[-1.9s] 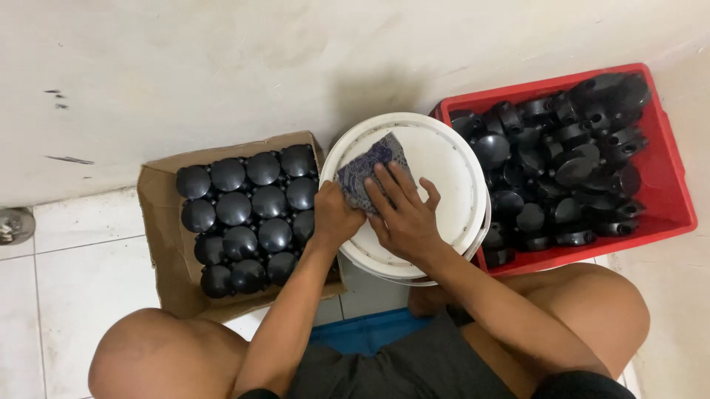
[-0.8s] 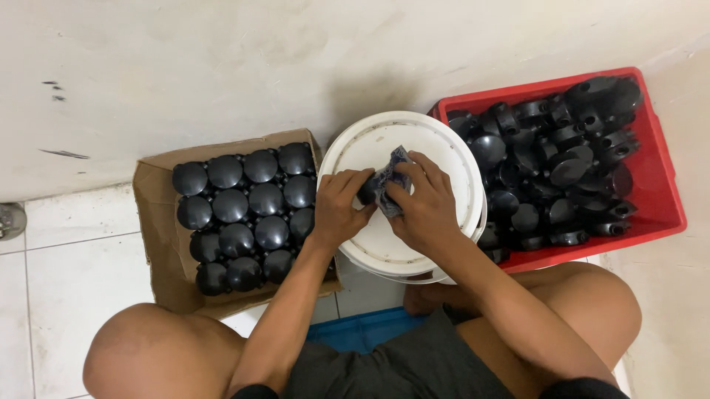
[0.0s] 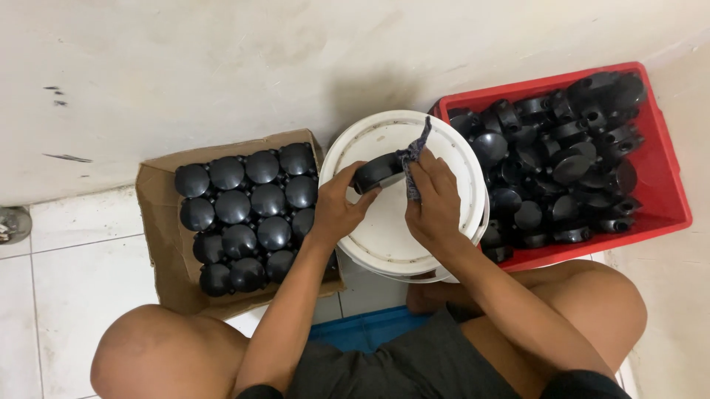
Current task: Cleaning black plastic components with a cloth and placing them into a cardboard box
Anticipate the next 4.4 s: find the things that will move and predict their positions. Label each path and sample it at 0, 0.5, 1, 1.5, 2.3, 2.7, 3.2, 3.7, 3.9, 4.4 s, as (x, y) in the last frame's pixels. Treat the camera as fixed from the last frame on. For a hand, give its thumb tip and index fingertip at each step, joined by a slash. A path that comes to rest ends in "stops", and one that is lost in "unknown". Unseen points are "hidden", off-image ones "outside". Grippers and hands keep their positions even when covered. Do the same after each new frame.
blue patterned cloth: (415, 157) (386, 170) (407, 162) (390, 180) (396, 183) (394, 183) (392, 165) (408, 157) (419, 156) (412, 154)
round black plastic component: (378, 172) (364, 186) (386, 180) (373, 190) (382, 181) (383, 183) (375, 184) (388, 184) (398, 180) (397, 162)
left hand: (378, 188)/(369, 163) (378, 193)/(372, 172) (392, 201)/(378, 168) (386, 205)/(370, 152) (377, 201)/(367, 147) (376, 197)/(368, 148) (376, 202)/(368, 151) (397, 208)/(385, 165) (398, 199)/(387, 164) (415, 190)/(390, 139)
right hand: (414, 179)/(411, 164) (387, 191)/(372, 173) (416, 176)/(406, 161) (382, 214)/(377, 202) (389, 213)/(387, 193) (375, 219)/(372, 197) (372, 202)/(368, 175) (415, 180)/(405, 163) (445, 173)/(420, 164) (423, 182)/(417, 153)

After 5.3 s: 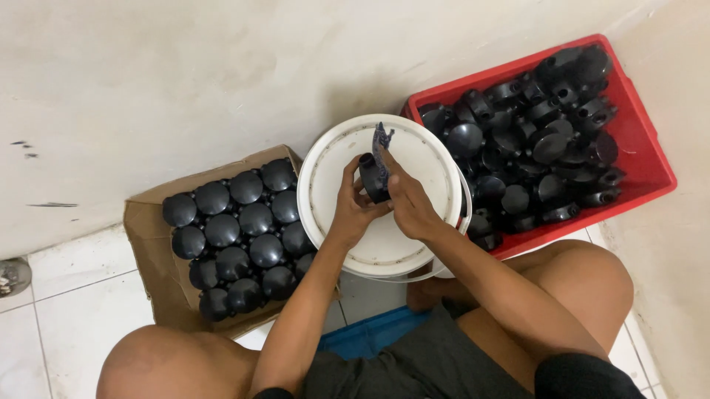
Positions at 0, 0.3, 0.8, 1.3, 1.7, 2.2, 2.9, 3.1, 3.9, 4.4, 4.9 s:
blue patterned cloth: (382, 147) (388, 160) (396, 168) stops
round black plastic component: (374, 177) (369, 175) (361, 173) (349, 167) (334, 175) (286, 205) (204, 268) (201, 285) (200, 286) (206, 275) (202, 274)
left hand: (394, 207)/(364, 154) (388, 201)/(355, 152) (377, 193)/(346, 154) (335, 177)/(318, 151) (329, 185)/(299, 156) (262, 219)/(248, 191) (185, 288)/(176, 280) (188, 300)/(183, 299) (196, 298)/(183, 299) (207, 289)/(192, 287) (201, 289)/(193, 289)
right hand: (391, 172)/(376, 148) (391, 175)/(382, 158) (398, 177)/(395, 154) (358, 194)/(368, 160) (346, 176)/(359, 177) (298, 212)/(297, 189) (207, 282)/(207, 258) (205, 298)/(204, 276) (205, 303)/(207, 284) (203, 299)/(205, 285) (200, 300)/(202, 283)

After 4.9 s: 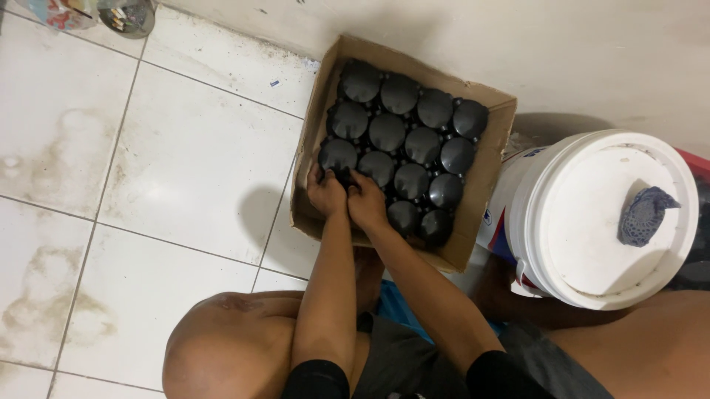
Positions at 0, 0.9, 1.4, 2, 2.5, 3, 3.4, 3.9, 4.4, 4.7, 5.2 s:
round black plastic component: (602, 308) (602, 308) (602, 308) (602, 308) (622, 297) (696, 303) outside outside (630, 246) (624, 233) (628, 229)
left hand: (329, 169)/(316, 163) (432, 121)/(446, 138) outside/(706, 202) outside (658, 303)/(620, 286) outside outside outside (661, 224)/(661, 195) (643, 225)/(646, 193) (623, 226)/(661, 214)
right hand: (353, 186)/(353, 170) (493, 138)/(474, 160) outside outside (633, 306)/(621, 301) (697, 308)/(696, 296) outside outside (640, 254)/(624, 246) (616, 244)/(609, 232) (638, 246)/(646, 227)

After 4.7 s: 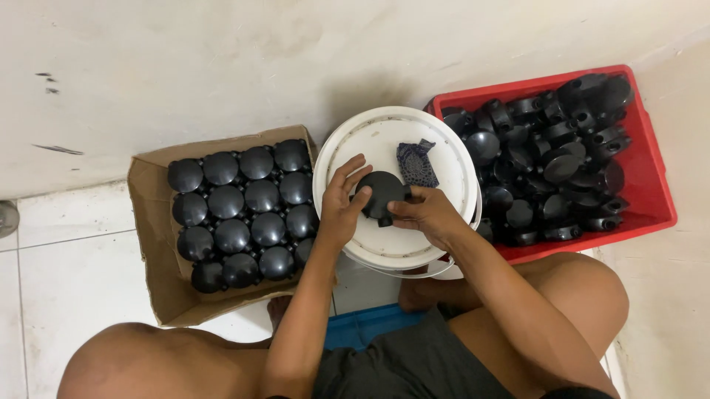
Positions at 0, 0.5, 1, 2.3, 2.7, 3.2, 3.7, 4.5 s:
blue patterned cloth: (417, 164) (417, 164) (417, 164) (391, 187) (387, 187) (397, 193) (396, 197) (393, 186)
left hand: (368, 186)/(362, 159) (361, 194)/(377, 170) (382, 205)/(370, 176) (383, 217)/(363, 167) (374, 221)/(362, 163) (379, 217)/(360, 163) stops
right hand: (385, 206)/(388, 197) (390, 201)/(403, 180) (396, 199)/(405, 208) (396, 214)/(409, 214) (378, 217)/(374, 183) (384, 226)/(393, 186) (373, 239)/(383, 198) (379, 210)/(390, 174)

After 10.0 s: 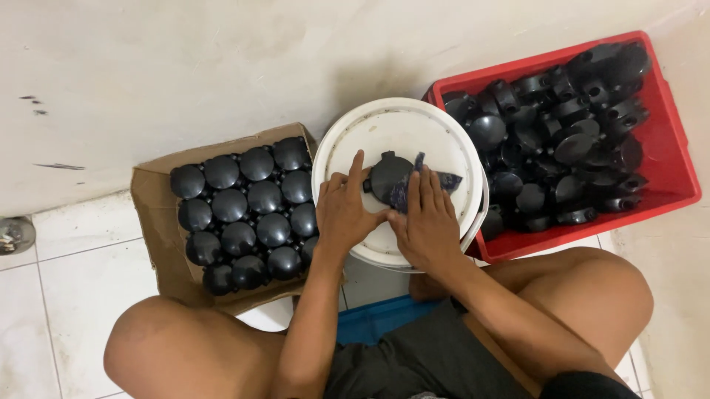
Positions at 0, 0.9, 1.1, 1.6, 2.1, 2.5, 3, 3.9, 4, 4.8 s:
blue patterned cloth: (418, 185) (401, 186) (389, 171) (427, 185) (443, 181) (454, 164) (407, 180) (403, 188) (406, 199) (436, 183)
left hand: (390, 216)/(358, 152) (383, 205)/(360, 152) (384, 205)/(357, 153) (389, 210)/(381, 162) (376, 192)/(374, 167) (370, 202)/(373, 163) (390, 209)/(381, 164) (388, 211)/(382, 165) (384, 211)/(383, 166) (390, 213)/(376, 159)
right hand: (388, 214)/(412, 173) (384, 231)/(379, 197) (376, 204)/(369, 173) (408, 212)/(412, 201) (478, 138)/(437, 152) (457, 152)/(459, 149) (404, 197)/(403, 169) (397, 219)/(394, 182) (400, 230)/(396, 193) (457, 174)/(449, 173)

